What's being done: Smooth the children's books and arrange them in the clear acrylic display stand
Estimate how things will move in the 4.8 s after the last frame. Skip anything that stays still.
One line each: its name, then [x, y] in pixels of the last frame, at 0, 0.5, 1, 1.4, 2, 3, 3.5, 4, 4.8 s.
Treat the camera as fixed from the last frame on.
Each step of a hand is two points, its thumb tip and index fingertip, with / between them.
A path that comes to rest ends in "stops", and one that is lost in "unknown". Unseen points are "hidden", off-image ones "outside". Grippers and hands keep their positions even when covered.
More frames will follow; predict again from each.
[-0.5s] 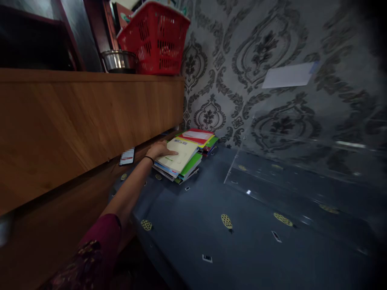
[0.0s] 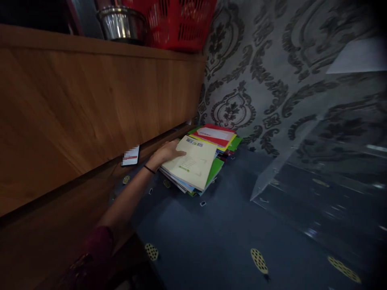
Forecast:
cream and green children's book: [191, 161] [198, 169] [224, 210] [270, 273] outside outside outside outside outside
left hand: [185, 153]/[181, 146] [182, 160]/[186, 155] [205, 187]/[210, 185] [223, 235]/[230, 228] [230, 232]/[242, 228] [218, 205]/[218, 195] [206, 198]/[208, 188] [245, 240]/[246, 223] outside

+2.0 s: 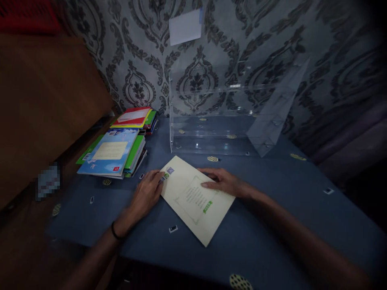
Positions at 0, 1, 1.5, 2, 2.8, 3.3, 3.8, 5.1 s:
cream and green children's book: [195, 197] [225, 197] [225, 196] [225, 195] [246, 197] [224, 189] [227, 182] [241, 200]
left hand: [160, 182]/[166, 175] [153, 170]/[152, 163] [144, 171]/[143, 163] [168, 180]/[167, 169] [221, 182]/[214, 177] [212, 176]/[217, 170] [205, 172]/[212, 170] [252, 198]/[250, 181]
right hand: [200, 184]/[191, 173] [237, 177]/[234, 176] unknown

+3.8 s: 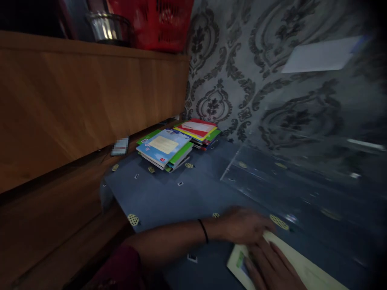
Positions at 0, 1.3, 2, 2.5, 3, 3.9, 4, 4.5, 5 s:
cream and green children's book: [293, 268] outside stops
left hand: [258, 228]/[271, 233] outside [290, 259]/[293, 253] [291, 261]/[292, 253] [282, 250]/[285, 253] [283, 251]/[291, 254] [285, 252]/[292, 253] [294, 285]/[303, 275] outside
right hand: [246, 265]/[234, 244] outside/[332, 274] outside/[326, 271] outside outside/[251, 266] outside outside outside/[329, 279] outside/[332, 282]

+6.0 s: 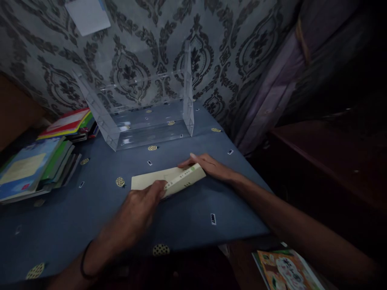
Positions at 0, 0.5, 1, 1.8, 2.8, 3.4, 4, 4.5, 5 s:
cream and green children's book: [169, 180] [159, 176] [168, 188] stops
left hand: [158, 193]/[169, 189] [134, 162]/[139, 165] [147, 175]/[146, 180] [143, 162]/[149, 159] [149, 165]/[153, 157] [185, 197]/[192, 181] [185, 212]/[192, 189] [147, 161]/[152, 157] [144, 160]/[151, 157]
right hand: [188, 153]/[179, 170] [197, 153]/[175, 165] [184, 161]/[180, 165] [172, 169]/[165, 166] [175, 160]/[168, 152] [178, 159]/[168, 152] [178, 159]/[168, 152] [177, 159]/[168, 153] [146, 181]/[143, 181]

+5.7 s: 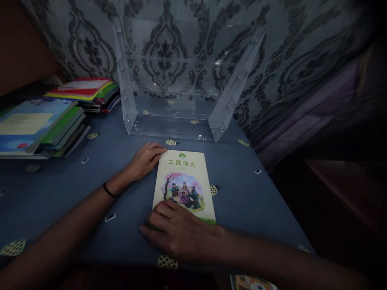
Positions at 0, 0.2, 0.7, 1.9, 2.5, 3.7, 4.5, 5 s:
left hand: [163, 154]/[170, 152] [163, 154]/[169, 153] [162, 153]/[170, 151] [163, 154]/[170, 152] [163, 154]/[172, 150] [166, 209]/[184, 202] [161, 151]/[166, 151] [162, 153]/[164, 152]
right hand: [150, 234]/[145, 229] [151, 237]/[145, 232] [150, 232]/[149, 233] [152, 224]/[145, 209] [172, 183]/[165, 168] [188, 168]/[178, 159] [188, 168]/[177, 158] [177, 167]/[169, 160]

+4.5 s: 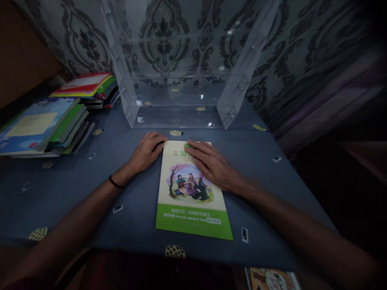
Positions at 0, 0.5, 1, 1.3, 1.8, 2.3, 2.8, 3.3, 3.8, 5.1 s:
left hand: [165, 143]/[170, 143] [166, 145]/[168, 144] [166, 146]/[168, 145] [165, 145]/[167, 145] [166, 145]/[168, 144] [177, 150]/[183, 145] [224, 225]/[236, 218] [212, 247]/[242, 253] [202, 238]/[236, 240] [162, 144]/[170, 139]
right hand: [193, 159]/[182, 150] [181, 158]/[174, 152] [165, 193]/[156, 189] [166, 224]/[152, 224] [204, 158]/[194, 150] [211, 151]/[201, 145] [211, 151]/[200, 149] [210, 150]/[199, 149] [213, 153]/[201, 147] [159, 187]/[150, 171]

